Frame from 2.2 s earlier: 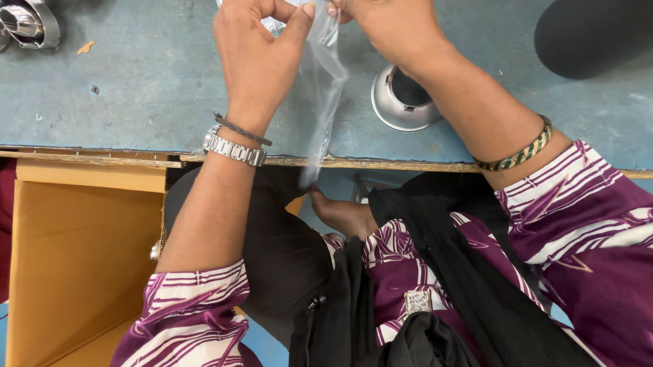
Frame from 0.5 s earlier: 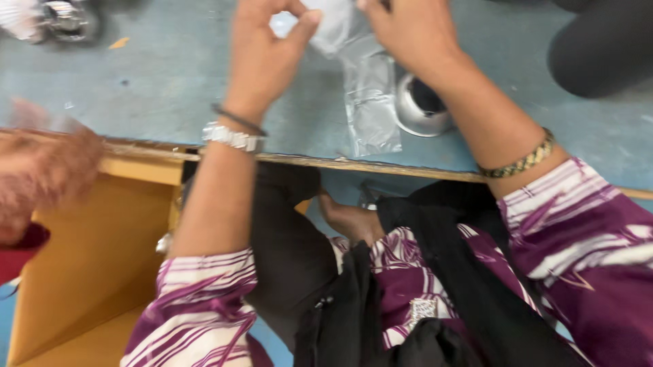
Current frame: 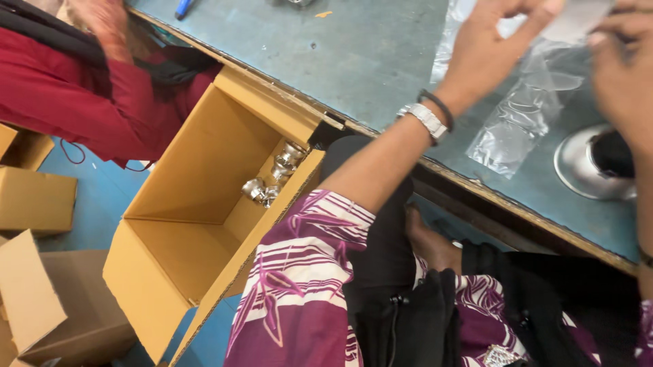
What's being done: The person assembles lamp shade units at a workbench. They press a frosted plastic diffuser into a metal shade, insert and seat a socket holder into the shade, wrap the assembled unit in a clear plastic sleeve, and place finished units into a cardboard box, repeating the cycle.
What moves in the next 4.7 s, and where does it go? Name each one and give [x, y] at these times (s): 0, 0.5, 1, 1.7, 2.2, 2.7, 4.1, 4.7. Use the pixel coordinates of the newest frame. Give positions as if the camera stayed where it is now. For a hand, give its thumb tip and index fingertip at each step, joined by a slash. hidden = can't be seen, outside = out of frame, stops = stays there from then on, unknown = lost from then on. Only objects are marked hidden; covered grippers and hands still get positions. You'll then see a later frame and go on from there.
frosted plastic diffuser disc: [574, 18] [605, 14] [602, 23] [633, 11] outside hidden [597, 175] [593, 176]
silver metal lamp shade: [599, 163] [599, 163] [599, 163] [599, 163] [599, 163] [599, 163] [593, 180] [585, 180]
left hand: [556, 1]/[540, 10] [592, 19]/[580, 11] [574, 23]/[555, 40] [590, 22]/[581, 28] [522, 15]/[621, 12] [618, 197]/outside [575, 233]/[626, 108] [555, 224]/[585, 162]
right hand: [607, 44]/[603, 34] [591, 55]/[591, 44] outside/[603, 45] outside/[644, 29] outside unknown

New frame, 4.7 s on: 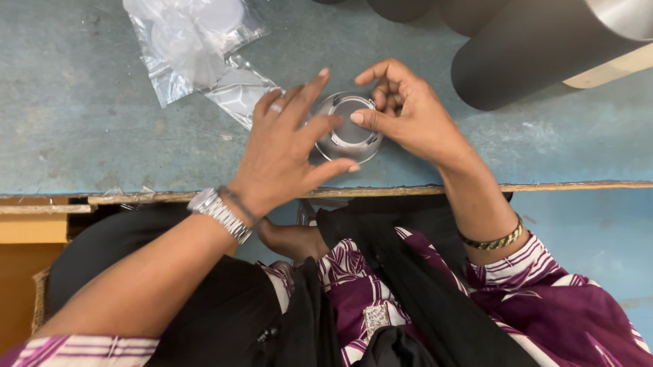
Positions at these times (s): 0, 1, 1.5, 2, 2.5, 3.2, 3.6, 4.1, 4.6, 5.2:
frosted plastic diffuser disc: [352, 121] [354, 108] [354, 108] [354, 108] [354, 108] [354, 108] hidden hidden hidden hidden
silver metal lamp shade: [349, 128] [349, 116] [349, 116] [349, 116] [350, 117] [350, 120] [361, 139] [379, 147] [372, 147] [371, 141]
chrome socket holder: hidden hidden outside outside [393, 80] [407, 92] [392, 117] [388, 134] stops
right hand: [354, 119]/[359, 84] [391, 78]/[392, 80] [386, 81]/[390, 80] [402, 69]/[407, 70] [399, 138]/[417, 68] [388, 135]/[437, 52] [377, 156]/[416, 70] [374, 170]/[395, 103] [361, 168]/[384, 106] [377, 162]/[388, 101]

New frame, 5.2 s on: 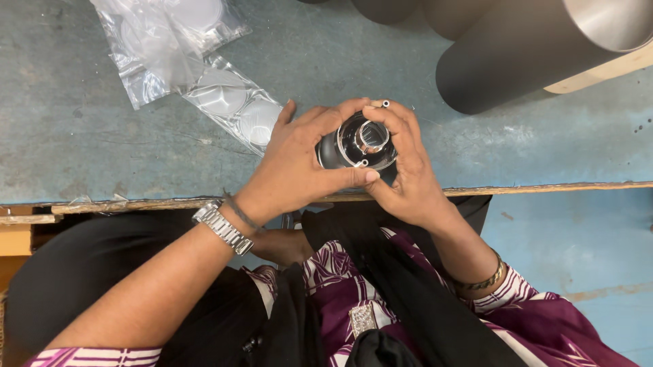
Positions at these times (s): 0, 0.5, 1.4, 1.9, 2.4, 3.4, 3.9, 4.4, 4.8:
silver metal lamp shade: [353, 149] [355, 144] [358, 149] [369, 132] [373, 127] [353, 147] [355, 153] [364, 149] [370, 155]
chrome socket holder: [368, 140] [369, 135] [367, 132] [374, 117] [381, 108] [358, 132] [361, 138] [374, 147] [379, 152]
left hand: [372, 181]/[362, 105] [375, 176]/[363, 104] [370, 174]/[362, 100] [387, 154]/[373, 91] [384, 145]/[372, 81] [360, 161]/[357, 126] [377, 171]/[369, 140] [382, 173]/[367, 130] [383, 176]/[366, 121]
right hand: [359, 171]/[370, 111] [361, 169]/[380, 97] [408, 123]/[378, 102] [399, 115]/[386, 81] [378, 142]/[400, 80] [367, 168]/[373, 108] [387, 138]/[379, 115] [412, 139]/[391, 112] [424, 132]/[388, 114]

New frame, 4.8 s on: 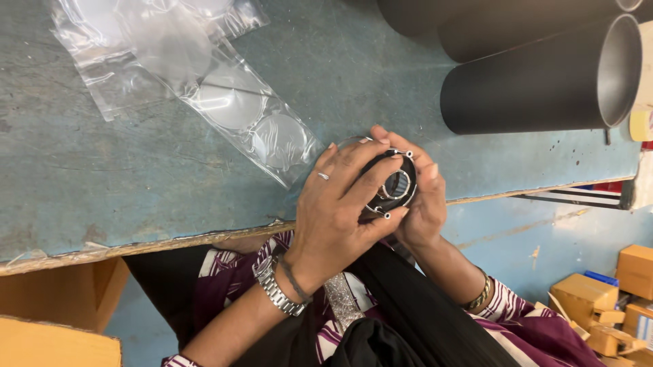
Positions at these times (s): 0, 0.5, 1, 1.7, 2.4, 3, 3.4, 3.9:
silver metal lamp shade: [375, 178] [329, 174] [232, 111] [257, 95] [376, 169] [417, 142] [468, 140] [434, 118]
chrome socket holder: [392, 183] [370, 183] [346, 124] [616, 211] [525, 234] [522, 188] [545, 160] [497, 126]
left hand: [401, 211]/[393, 161] [380, 207]/[374, 160] [339, 137]/[351, 122] [650, 302]/[637, 168] [522, 301]/[516, 238] [525, 254]/[542, 200] [537, 243]/[542, 179] [519, 242]/[523, 201]
right hand: [434, 167]/[391, 137] [391, 163]/[365, 135] [396, 138]/[353, 114] [594, 212]/[549, 151] [597, 251]/[549, 197] [596, 201]/[533, 152] [577, 180]/[512, 130] [512, 126]/[462, 117]

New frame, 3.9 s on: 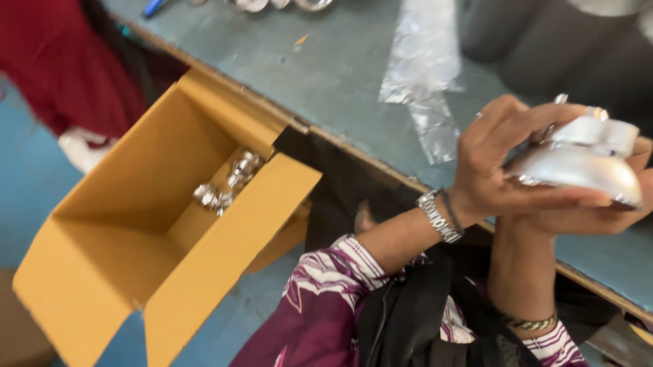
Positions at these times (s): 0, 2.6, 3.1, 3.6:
silver metal lamp shade: [573, 174] [264, 191] [264, 191] hidden
left hand: [585, 197]/[562, 124] [407, 199]/[451, 177] [408, 172]/[454, 152] [390, 215]/[429, 176]

